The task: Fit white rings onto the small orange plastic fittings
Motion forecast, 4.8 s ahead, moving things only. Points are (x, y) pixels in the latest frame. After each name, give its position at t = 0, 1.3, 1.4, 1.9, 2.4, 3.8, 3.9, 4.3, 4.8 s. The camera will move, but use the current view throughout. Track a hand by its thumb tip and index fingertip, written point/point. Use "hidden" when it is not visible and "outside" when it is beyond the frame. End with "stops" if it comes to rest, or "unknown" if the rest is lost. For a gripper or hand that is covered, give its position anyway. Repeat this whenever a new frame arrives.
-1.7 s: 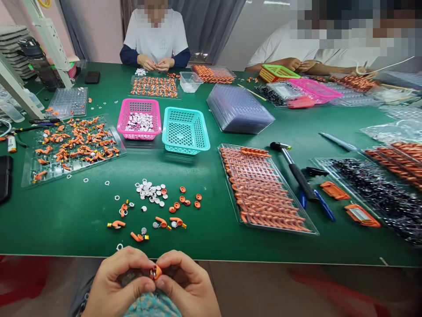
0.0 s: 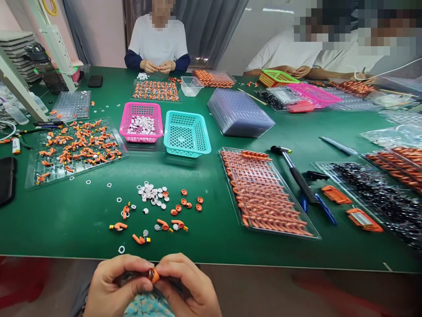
small orange plastic fitting: (154, 276) (156, 279) (156, 278) (155, 278) (155, 280) (155, 293) (155, 294) (159, 300) (159, 291)
left hand: (154, 281)/(151, 271) (154, 285)/(161, 279) (153, 285)/(160, 279) (155, 287)/(159, 276) (156, 287)/(160, 280) (162, 303)/(156, 306) (162, 304)/(158, 307) (165, 309)/(159, 314) (155, 299)/(165, 295)
right hand: (157, 281)/(154, 274) (166, 281)/(155, 276) (166, 282)/(155, 277) (162, 281)/(155, 276) (161, 284)/(153, 280) (157, 297)/(155, 302) (158, 298)/(156, 303) (157, 305)/(158, 308) (165, 296)/(158, 294)

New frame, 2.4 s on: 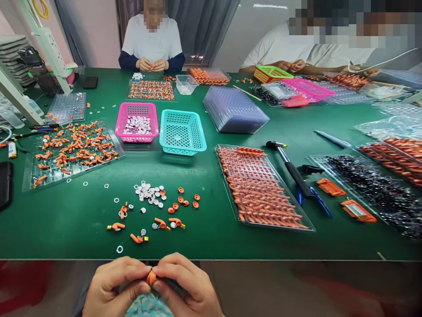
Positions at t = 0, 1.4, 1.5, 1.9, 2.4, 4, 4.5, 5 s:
small orange plastic fitting: (152, 278) (151, 291) (151, 292) (155, 298) (156, 289) hidden (161, 295) (163, 295)
left hand: (152, 285)/(156, 278) (158, 301)/(153, 304) (158, 301)/(154, 305) (161, 306)/(156, 311) (152, 297)/(161, 293) unknown
right hand: (157, 282)/(149, 278) (153, 295)/(151, 300) (154, 296)/(152, 301) (154, 303)/(155, 306) (161, 294)/(154, 292) unknown

